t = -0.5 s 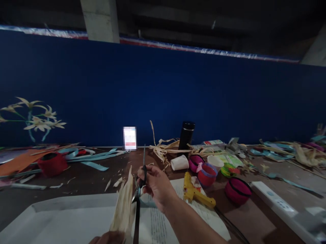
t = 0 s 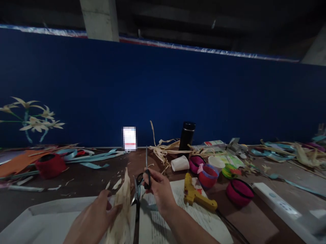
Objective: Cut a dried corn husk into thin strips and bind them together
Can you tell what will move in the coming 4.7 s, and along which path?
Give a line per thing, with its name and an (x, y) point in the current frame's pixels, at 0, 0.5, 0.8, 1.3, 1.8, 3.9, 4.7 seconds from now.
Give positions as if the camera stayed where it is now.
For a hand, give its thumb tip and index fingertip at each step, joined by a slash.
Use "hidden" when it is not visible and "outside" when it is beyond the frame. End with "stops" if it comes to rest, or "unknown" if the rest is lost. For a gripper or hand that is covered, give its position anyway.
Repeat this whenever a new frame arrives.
dried corn husk: (121, 210) (131, 189) (136, 177) (133, 179) (130, 176) hidden (112, 164)
black-handled scissors: (147, 172) (149, 172) (152, 171) (153, 172) (153, 171) (139, 181) (137, 182)
right hand: (145, 174)/(144, 170) (145, 174)/(147, 169) (145, 179)/(149, 172) (147, 176)/(150, 171) (149, 175)/(151, 169) (135, 195)/(139, 187) (134, 195)/(137, 188)

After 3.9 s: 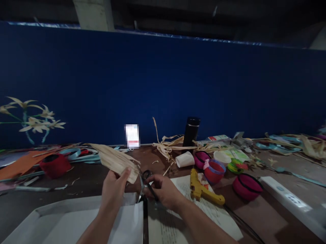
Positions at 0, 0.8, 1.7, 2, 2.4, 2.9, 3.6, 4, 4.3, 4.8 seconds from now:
dried corn husk: hidden (117, 163) (116, 163) (117, 162) (121, 161) (122, 161) (126, 162) stops
right hand: (143, 193)/(146, 185) (142, 194)/(144, 186) (142, 196)/(142, 188) (142, 194)/(142, 191) (143, 195)/(143, 187) stops

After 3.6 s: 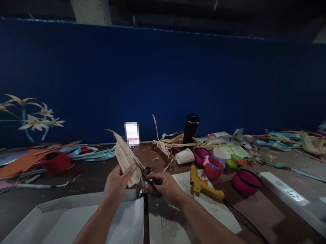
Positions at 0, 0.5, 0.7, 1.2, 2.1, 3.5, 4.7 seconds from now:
dried corn husk: (126, 159) (129, 161) (129, 161) (129, 159) (133, 160) (134, 158) (135, 157)
left hand: (136, 165)/(133, 165) (138, 166)/(136, 164) (139, 167)/(137, 164) (136, 167)/(137, 166) (139, 170)/(140, 167) (137, 168)/(138, 169) (138, 169)/(137, 169)
right hand: (144, 191)/(143, 183) (145, 186)/(144, 182) (146, 188)/(145, 183) (146, 187)/(144, 183) (148, 187)/(145, 183) (147, 184)/(147, 185) (149, 183)/(146, 180)

